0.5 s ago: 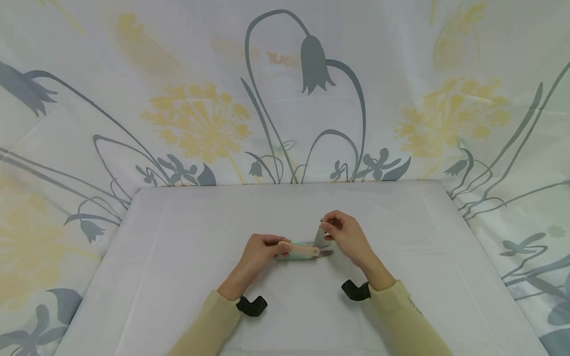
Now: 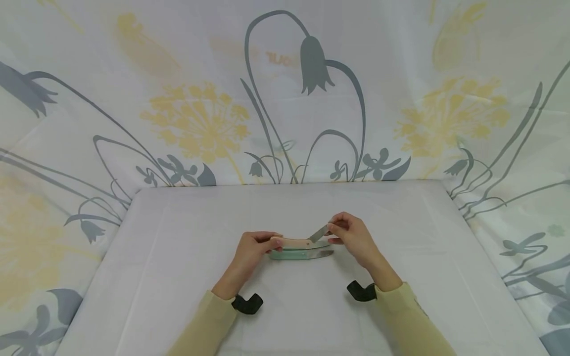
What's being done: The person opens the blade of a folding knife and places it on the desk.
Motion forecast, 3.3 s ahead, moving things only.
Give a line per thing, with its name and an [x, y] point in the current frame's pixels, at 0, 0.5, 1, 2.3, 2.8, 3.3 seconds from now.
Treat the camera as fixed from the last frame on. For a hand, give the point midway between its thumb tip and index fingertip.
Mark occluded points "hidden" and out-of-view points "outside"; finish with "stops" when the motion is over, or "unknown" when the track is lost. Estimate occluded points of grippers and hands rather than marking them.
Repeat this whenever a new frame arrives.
folding knife with peach handle: [301, 243] [300, 236] [300, 232] [298, 231] [298, 233] [298, 237]
left hand: [284, 238] [282, 233] [282, 230] [275, 229] stops

